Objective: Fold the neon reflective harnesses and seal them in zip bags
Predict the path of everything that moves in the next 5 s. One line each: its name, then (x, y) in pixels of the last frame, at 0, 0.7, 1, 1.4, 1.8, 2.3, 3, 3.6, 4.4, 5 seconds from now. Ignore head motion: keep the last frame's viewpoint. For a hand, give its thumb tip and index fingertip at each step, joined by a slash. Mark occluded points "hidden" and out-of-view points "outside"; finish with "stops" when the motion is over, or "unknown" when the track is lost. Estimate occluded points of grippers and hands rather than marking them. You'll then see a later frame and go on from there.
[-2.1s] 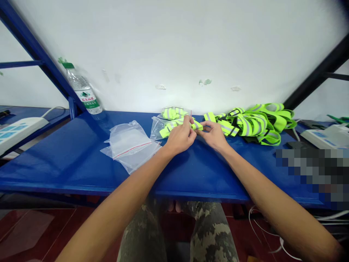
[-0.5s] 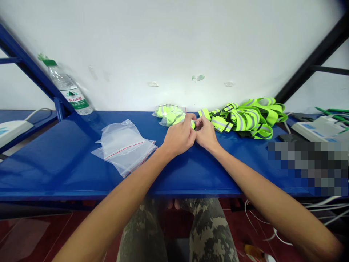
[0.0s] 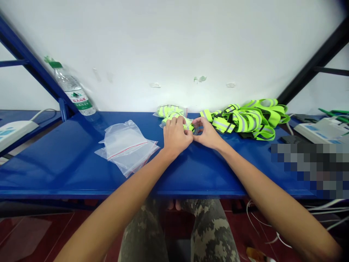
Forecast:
clear zip bag: (181, 125) (177, 124) (176, 125) (178, 124) (179, 124) (181, 124) (182, 124) (183, 131) (195, 133) (194, 136)
folded neon reflective harness: (179, 122) (174, 120) (174, 121) (176, 122) (176, 122) (178, 123) (179, 123) (180, 128) (193, 133) (193, 137)
left hand: (185, 131)/(185, 125) (186, 134)/(187, 129) (183, 135)/(187, 129) (184, 134)/(184, 130) (185, 136)/(188, 132) (189, 139)/(192, 133) (191, 142)/(191, 131) (196, 119)/(199, 117) (205, 116)/(209, 107) (204, 122)/(205, 113)
right hand: (189, 136)/(193, 125) (195, 131)/(193, 129) (197, 132)/(194, 130) (197, 128)/(198, 124) (196, 124)/(196, 122) (196, 126)/(196, 129) (199, 124)/(199, 125) (195, 123)/(200, 125) (206, 120)/(208, 120) (205, 126)/(209, 119)

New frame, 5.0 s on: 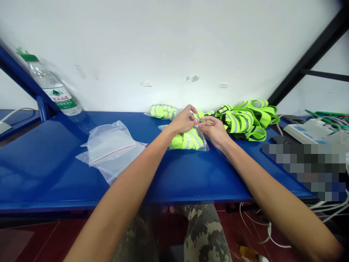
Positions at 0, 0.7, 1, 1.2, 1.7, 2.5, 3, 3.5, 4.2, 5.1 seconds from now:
left hand: (197, 123)/(197, 115) (193, 121)/(194, 110) (194, 119)/(194, 108) (193, 122)/(195, 109) (192, 119)/(188, 107) (192, 124)/(190, 109) (191, 121)/(185, 104) unknown
right hand: (197, 128)/(201, 120) (194, 126)/(197, 127) (193, 125)/(196, 128) (194, 126)/(196, 126) (194, 129)/(198, 124) (193, 126)/(195, 128) (194, 128)/(196, 127) (195, 131)/(196, 127) (198, 123)/(202, 131) (195, 128)/(197, 130)

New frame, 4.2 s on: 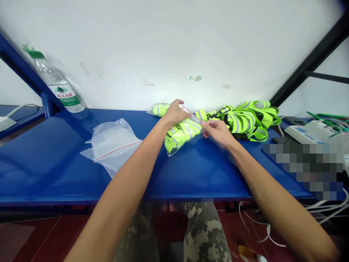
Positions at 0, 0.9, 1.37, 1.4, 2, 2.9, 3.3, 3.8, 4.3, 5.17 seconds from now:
clear zip bag: (184, 132) (186, 135) (187, 137) (187, 137) (189, 137) (187, 136) (189, 133) (192, 132) (188, 126) (185, 111)
folded neon reflective harness: (183, 134) (184, 137) (186, 138) (186, 138) (188, 139) (186, 138) (188, 133) (191, 133) (188, 127) (185, 111)
left hand: (191, 116)/(185, 104) (193, 121)/(192, 109) (194, 123)/(194, 109) (194, 124)/(195, 109) (197, 123)/(199, 112) (197, 109)/(192, 99) (196, 114)/(187, 125) (196, 117)/(189, 128) (179, 112)/(181, 115) (170, 120)/(170, 117)
right hand: (200, 122)/(204, 130) (197, 127)/(199, 129) (197, 126)/(199, 129) (197, 126)/(199, 129) (196, 125)/(200, 129) (193, 128)/(200, 137) (198, 123)/(201, 129) (191, 132)/(195, 127) (197, 124)/(198, 123) (195, 116)/(199, 115)

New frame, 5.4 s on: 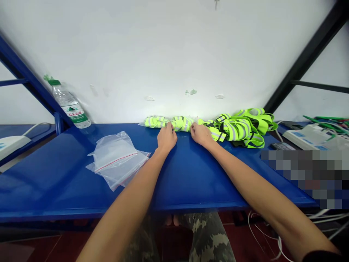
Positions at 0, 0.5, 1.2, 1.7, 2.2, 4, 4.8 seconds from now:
neon reflective harness with black buckles: (229, 130) (232, 130) (206, 137) (188, 125) (176, 123) (182, 136) (174, 141)
left hand: (174, 132)/(174, 129) (186, 137)/(186, 138) (190, 123)/(187, 127) (169, 118)/(163, 105) (144, 105)/(135, 103) (166, 81)/(157, 76) (173, 65)/(181, 61)
right hand: (192, 129)/(193, 127) (208, 134)/(208, 128) (181, 146)/(175, 136) (192, 134)/(194, 120) (193, 133)/(193, 129) (205, 134)/(197, 125) unknown

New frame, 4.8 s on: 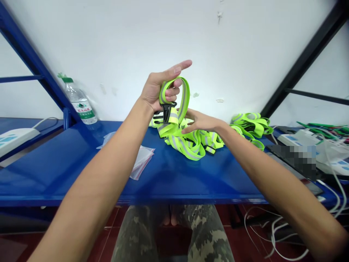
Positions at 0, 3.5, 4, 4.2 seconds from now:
neon reflective harness with black buckles: (181, 132) (189, 124) (205, 131) (179, 109)
left hand: (182, 70)/(189, 66) (160, 81)/(154, 81) (213, 123)/(209, 116) (163, 71)/(157, 64)

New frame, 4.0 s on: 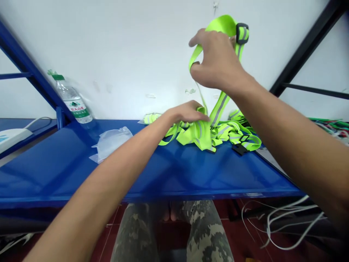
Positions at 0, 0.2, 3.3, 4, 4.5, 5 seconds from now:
neon reflective harness with black buckles: (201, 127) (175, 106) (178, 118) (178, 120) (177, 116) (184, 108)
left hand: (209, 120)/(205, 113) (157, 66)/(150, 59) (181, 102)/(179, 102) unknown
right hand: (198, 64)/(191, 44) (197, 94)/(193, 69) (203, 103)/(206, 102) (195, 104)/(203, 105) (191, 110)/(195, 105) (213, 78)/(218, 72)

